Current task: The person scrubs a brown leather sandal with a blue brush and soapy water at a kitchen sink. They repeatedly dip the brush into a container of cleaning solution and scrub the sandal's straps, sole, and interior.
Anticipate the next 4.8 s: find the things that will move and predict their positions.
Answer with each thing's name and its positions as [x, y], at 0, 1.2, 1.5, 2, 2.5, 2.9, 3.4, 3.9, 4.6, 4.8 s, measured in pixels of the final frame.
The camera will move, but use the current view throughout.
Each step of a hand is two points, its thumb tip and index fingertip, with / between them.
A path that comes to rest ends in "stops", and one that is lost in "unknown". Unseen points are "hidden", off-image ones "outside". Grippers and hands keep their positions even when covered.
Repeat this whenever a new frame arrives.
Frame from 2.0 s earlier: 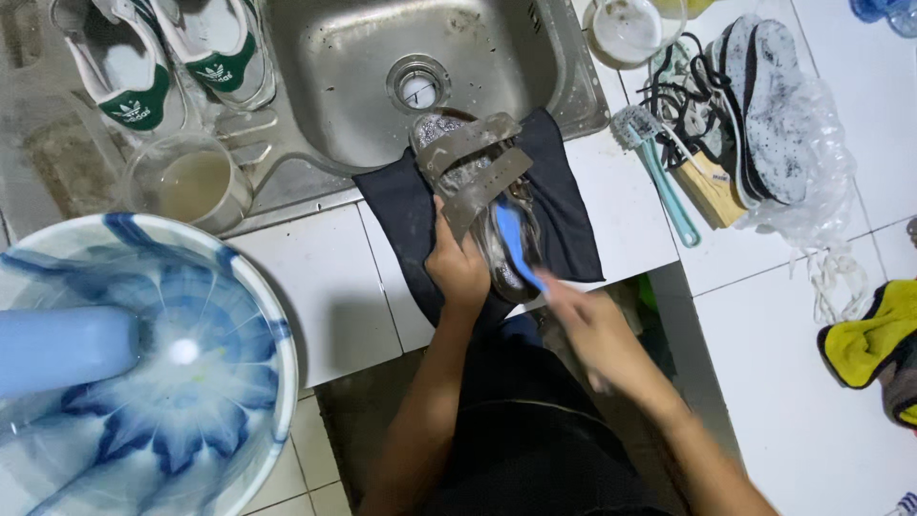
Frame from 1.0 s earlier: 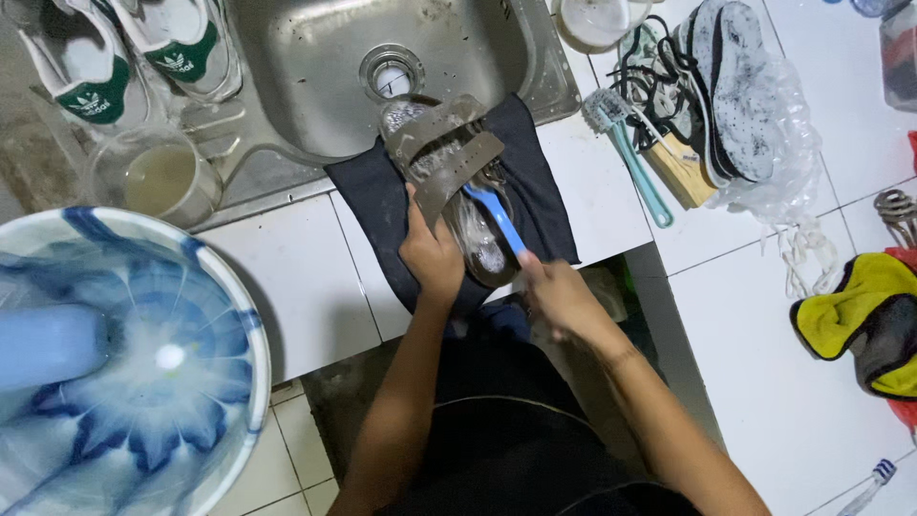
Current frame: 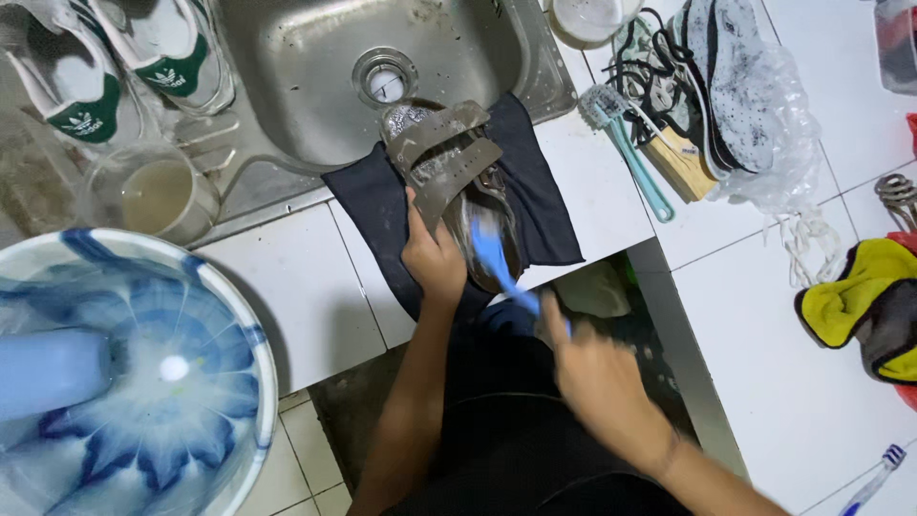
brown leather sandal: [450, 186] [449, 192] [479, 204] [476, 183] [440, 128] [274, 260] [491, 239] [469, 242] [447, 239] [451, 241]
blue long-handled brush: [524, 298] [554, 297] [701, 240] [651, 197] [596, 258] [441, 312] outside outside [453, 231] [474, 255]
left hand: [432, 219]/[407, 194] [423, 219]/[399, 201] [460, 217]/[467, 155] [410, 131]/[430, 111] [370, 101]/[403, 83] [100, 222]/[93, 268] [431, 241]/[431, 240] [414, 260]/[413, 261] [429, 251]/[398, 236] [432, 250]/[393, 235]
right hand: [578, 350]/[549, 295] [608, 318]/[567, 290] [746, 283]/[719, 253] [660, 247]/[641, 259] [585, 291]/[573, 284] [446, 322]/[469, 338] outside outside [452, 252]/[482, 268] [497, 274]/[474, 256]

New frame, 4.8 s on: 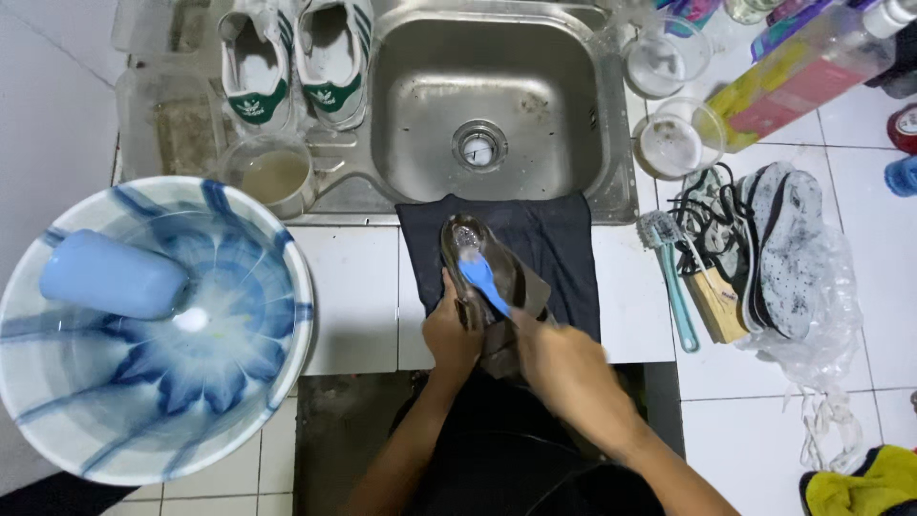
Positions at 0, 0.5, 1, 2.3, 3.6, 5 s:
brown leather sandal: [490, 295] [495, 300] [499, 301] [497, 299] [593, 249] [541, 181]
blue long-handled brush: [510, 312] [530, 315] [542, 333] [552, 324] [761, 138] [566, 344]
left hand: [471, 297]/[443, 272] [464, 302]/[445, 268] [465, 304]/[448, 269] [487, 299]/[447, 266] [388, 275]/[499, 262] [496, 270]/[488, 242]
right hand: [524, 336]/[509, 314] [549, 350]/[548, 351] [551, 370]/[562, 390] [557, 351]/[583, 386] [736, 186]/[699, 156] [533, 347]/[504, 297]

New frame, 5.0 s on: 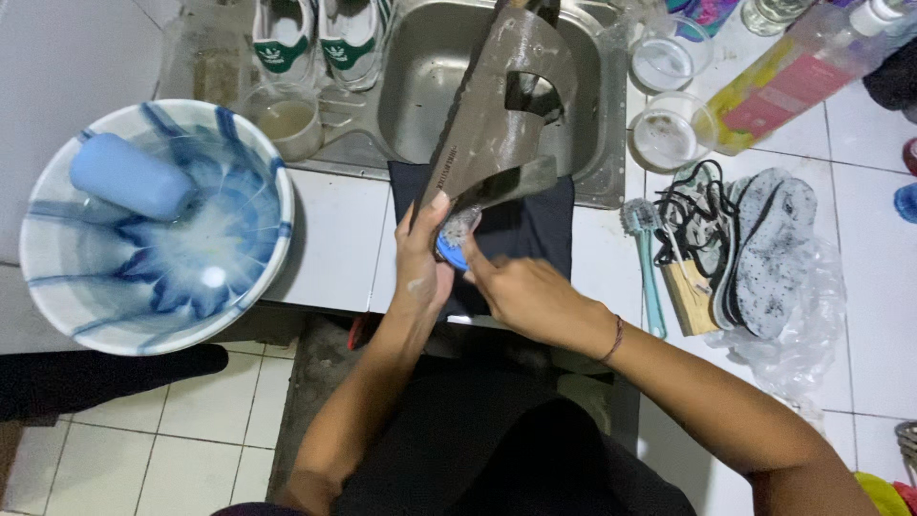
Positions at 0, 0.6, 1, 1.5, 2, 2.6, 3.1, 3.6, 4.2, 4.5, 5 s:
brown leather sandal: [499, 122] [491, 133] [493, 116] [497, 118] [534, 115] [506, 88] [504, 106] [471, 106] [460, 116] [472, 126] [483, 123]
blue long-handled brush: [509, 284] [557, 249] [510, 321] [493, 291] [518, 305] [516, 298] [520, 308] [509, 288] [540, 205] [518, 319] [532, 267]
left hand: [448, 200]/[448, 179] [440, 206]/[436, 180] [427, 210]/[429, 180] [434, 197]/[433, 170] [448, 200]/[449, 160] [439, 205]/[438, 161] [436, 233]/[431, 193] [418, 223]/[415, 187] [417, 221]/[420, 190] [415, 218]/[415, 193] [426, 226]/[405, 178]
right hand: [476, 280]/[458, 233] [520, 239]/[499, 212] [459, 268]/[444, 284] [462, 283]/[452, 281] [459, 269]/[456, 292] [472, 282]/[460, 290] [484, 254]/[453, 263] [477, 280]/[463, 266] [510, 200]/[503, 179] [451, 288]/[443, 297] [495, 256]/[463, 241]

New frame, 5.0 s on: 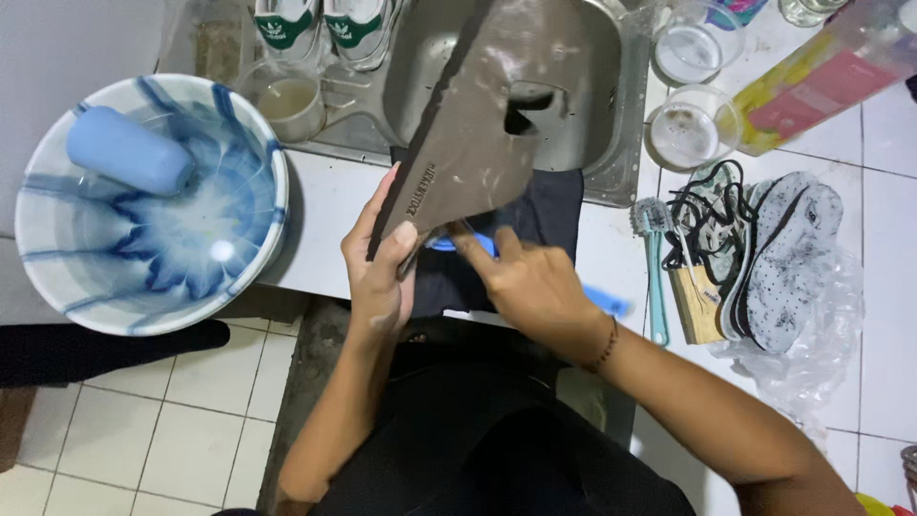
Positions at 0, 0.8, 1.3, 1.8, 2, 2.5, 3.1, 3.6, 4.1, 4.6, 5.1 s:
brown leather sandal: [480, 115] [434, 115] [423, 113] [451, 119] [459, 124] [436, 110] [448, 112] [466, 117] [449, 129] [453, 102] [491, 80]
blue long-handled brush: [527, 269] [473, 314] [450, 314] [512, 267] [519, 275] [464, 315] [477, 305] [506, 330] [570, 280] [559, 289] [560, 256]
left hand: [414, 223]/[395, 170] [390, 248]/[392, 211] [363, 253]/[378, 226] [381, 227]/[369, 174] [382, 229]/[377, 172] [365, 248]/[379, 208] [377, 233]/[378, 183] [385, 251]/[400, 194] [398, 245]/[448, 199] [404, 189]/[457, 159] [451, 152]/[441, 113]
right hand: [489, 256]/[456, 239] [436, 269]/[440, 311] [411, 298]/[401, 285] [474, 283]/[433, 250] [477, 274]/[443, 251] [426, 281]/[427, 311] [448, 298]/[432, 274] [469, 265]/[447, 304] [520, 265]/[505, 230] [512, 287]/[478, 247] [506, 229]/[492, 211]

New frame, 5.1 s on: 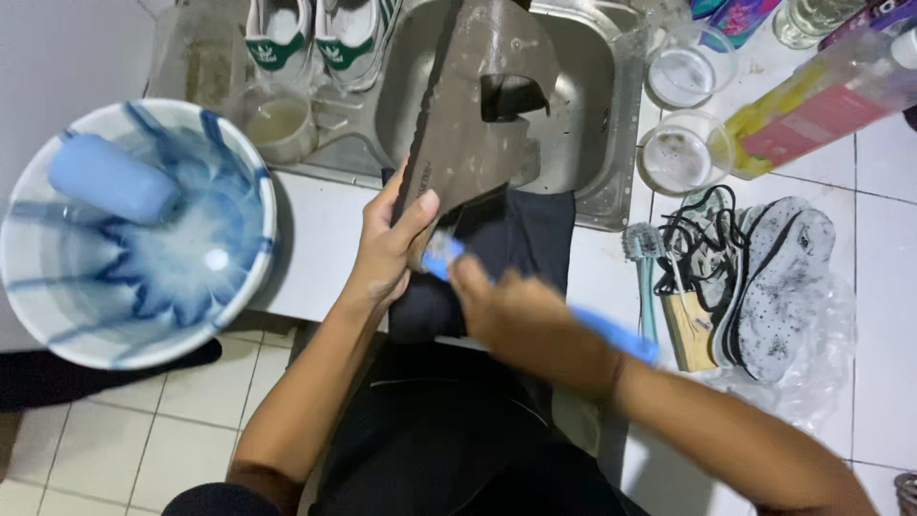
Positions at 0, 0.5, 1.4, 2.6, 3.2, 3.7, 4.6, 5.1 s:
brown leather sandal: [473, 122] [479, 155] [462, 123] [492, 134] [440, 131] [415, 133] [441, 166] [477, 185]
blue long-handled brush: [542, 301] [488, 282] [506, 292] [582, 300] [550, 274] [492, 313] [481, 293] [499, 217]
left hand: [433, 193]/[423, 153] [408, 252]/[409, 193] [411, 193]/[408, 155] [416, 192]/[482, 192] [393, 185]/[469, 172] [382, 218]/[472, 175] [386, 178]/[454, 163] [448, 204]/[484, 207]
right hand: [487, 273]/[473, 255] [481, 227]/[460, 238] [462, 290]/[429, 257] [566, 282]/[548, 312] [537, 308]/[546, 241] [509, 356]/[500, 299] [510, 341]/[480, 293] [502, 267]/[495, 226]

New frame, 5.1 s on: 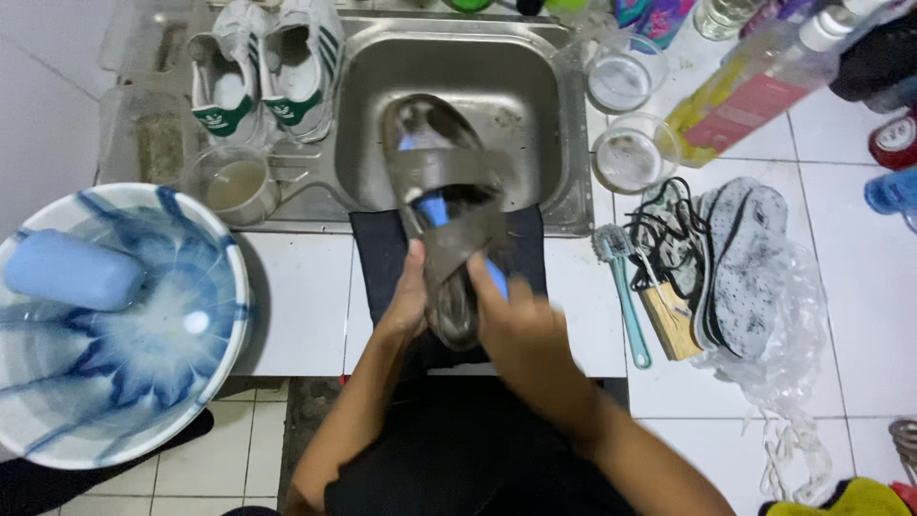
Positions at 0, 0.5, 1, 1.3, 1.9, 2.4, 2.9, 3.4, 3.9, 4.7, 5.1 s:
brown leather sandal: [447, 215] [390, 186] [410, 198] [404, 198] [429, 226] [410, 211] [485, 296] [461, 283] stops
blue long-handled brush: [473, 247] [470, 308] [479, 312] [470, 324] [472, 229] [475, 256] [581, 359] [532, 396] [536, 271] [556, 285] [570, 250]
left hand: [422, 240]/[458, 234] [331, 186]/[408, 163] [375, 204]/[414, 192] [373, 196]/[403, 185] [404, 237]/[435, 223] [369, 210]/[406, 181] [450, 254]/[445, 230] [483, 278]/[510, 224] [476, 276]/[474, 275] [492, 261]/[496, 254] [520, 279]/[522, 271]
right hand: [484, 295]/[470, 256] [484, 353]/[471, 305] [497, 356]/[473, 303] [490, 371]/[464, 316] [483, 268]/[472, 236] [492, 293]/[478, 255] [611, 385]/[584, 350] [570, 424]/[543, 390] [539, 294]/[536, 276] [565, 303]/[569, 316] [583, 303]/[576, 267]

